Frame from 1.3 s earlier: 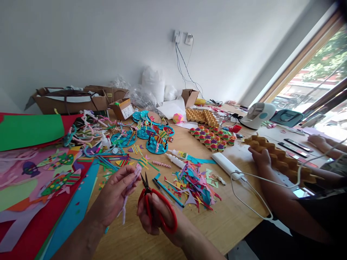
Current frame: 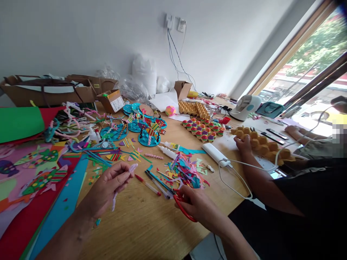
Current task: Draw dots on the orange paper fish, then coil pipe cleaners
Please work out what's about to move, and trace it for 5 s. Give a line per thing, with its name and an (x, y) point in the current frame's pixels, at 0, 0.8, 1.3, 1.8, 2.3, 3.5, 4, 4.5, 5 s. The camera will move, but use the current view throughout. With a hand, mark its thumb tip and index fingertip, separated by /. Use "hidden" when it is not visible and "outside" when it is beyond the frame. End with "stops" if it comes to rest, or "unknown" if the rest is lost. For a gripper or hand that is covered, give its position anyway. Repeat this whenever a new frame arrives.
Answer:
red-handled scissors: (183, 204) (196, 203) (196, 203) (196, 203) (196, 203) hidden hidden hidden hidden
lilac pipe cleaner: (118, 190) (150, 201) (154, 199) (153, 189) (155, 190) (127, 163) (120, 157) (122, 159) (118, 154)
lilac pipe cleaner: hidden hidden (149, 185) (148, 199) (151, 199) (149, 202) stops
left hand: (133, 172)/(131, 174) (155, 187)/(152, 184) (155, 186)/(153, 185) (148, 198)/(149, 203) (142, 201)/(149, 205) (123, 157)/(122, 161) (116, 152)/(116, 159) (115, 154)/(117, 164) (107, 145)/(115, 153)
right hand: (176, 200)/(181, 204) (162, 197)/(160, 197) (153, 199)/(154, 202) (157, 198)/(156, 202) (162, 196)/(159, 198) (125, 169)/(128, 169) (121, 157)/(125, 167) (124, 159)/(130, 172) (122, 154)/(129, 168)

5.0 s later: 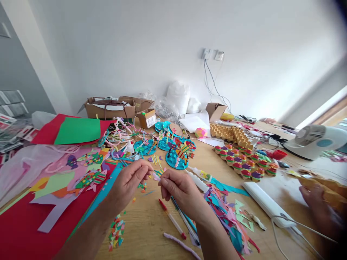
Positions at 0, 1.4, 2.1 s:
left hand: (149, 166)/(153, 174) (156, 175)/(155, 179) (150, 170)/(149, 179)
right hand: (160, 177)/(163, 193) (159, 181)/(161, 190) (157, 179)/(161, 185)

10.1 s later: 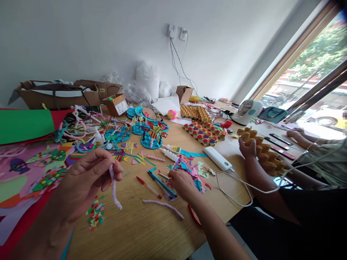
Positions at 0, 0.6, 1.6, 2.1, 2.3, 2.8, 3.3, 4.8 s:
lilac pipe cleaner: (114, 188) (122, 182) (121, 166) (108, 168) (106, 168) (105, 184) (107, 187) (123, 133)
thin wooden skewer: (165, 177) (175, 153) (122, 151) (123, 150) (123, 150) (120, 153) (120, 157) (153, 139)
left hand: (113, 163)/(110, 165) (120, 159)/(120, 162) (122, 150)/(121, 147) (120, 153)/(121, 149) (118, 153)/(120, 150) (114, 151)/(118, 153) (113, 153)/(114, 158) (115, 143)/(113, 146)
right hand: (170, 179)/(168, 179) (179, 160)/(176, 162) (130, 154)/(126, 158) (130, 153)/(126, 156) (130, 154)/(126, 157) (127, 155)/(124, 161) (124, 159)/(126, 163) (130, 152)/(125, 151)

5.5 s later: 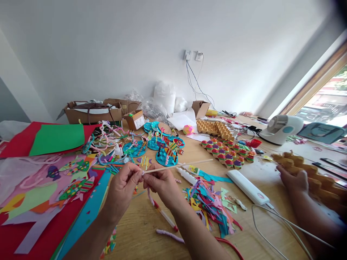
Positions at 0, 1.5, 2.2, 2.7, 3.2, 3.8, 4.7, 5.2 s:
lilac pipe cleaner: (149, 191) (149, 197) (141, 165) (145, 171) (158, 175) (150, 168) (153, 159) (149, 163)
thin wooden skewer: (164, 168) (159, 159) (158, 149) (180, 158) (196, 170) (167, 165) (181, 162) (179, 163)
left hand: (142, 171)/(141, 177) (132, 165)/(134, 168) (134, 163)/(131, 166) (146, 174)/(147, 173) (156, 184)/(157, 183) (140, 166)/(137, 170) (148, 175)/(150, 178) (149, 176)/(152, 170)
right hand: (141, 175)/(146, 180) (137, 178)/(141, 188) (150, 166)/(147, 177) (151, 176)/(147, 158) (161, 173)/(159, 175) (145, 168)/(146, 170) (156, 166)/(157, 175) (152, 166)/(153, 176)

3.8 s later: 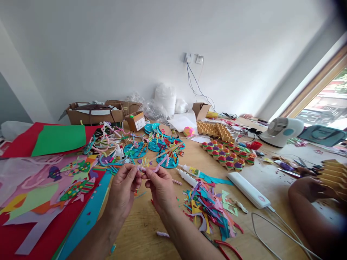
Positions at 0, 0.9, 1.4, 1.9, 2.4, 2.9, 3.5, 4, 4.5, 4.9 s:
lilac pipe cleaner: (151, 170) (154, 161) (150, 164) (136, 157) (147, 176) (144, 173) (148, 184) (139, 161) (146, 174) (146, 172)
thin wooden skewer: (168, 166) (182, 164) (180, 164) (157, 175) (172, 155) (165, 159) (162, 152) (159, 146) (168, 152) (165, 163)
left hand: (141, 167)/(138, 171) (149, 176)/(150, 179) (150, 177)/(153, 171) (142, 171)/(142, 176) (147, 180)/(145, 187) (139, 170)/(141, 175) (146, 184)/(149, 192) (134, 168)/(134, 174) (144, 175)/(145, 182) (142, 174)/(143, 177)
right hand: (147, 170)/(147, 172) (157, 167)/(157, 176) (153, 168)/(154, 178) (151, 175)/(151, 175) (149, 174)/(144, 174) (147, 176)/(146, 180) (155, 180)/(155, 185) (150, 175)/(146, 177) (151, 168)/(149, 169) (151, 174)/(150, 181)

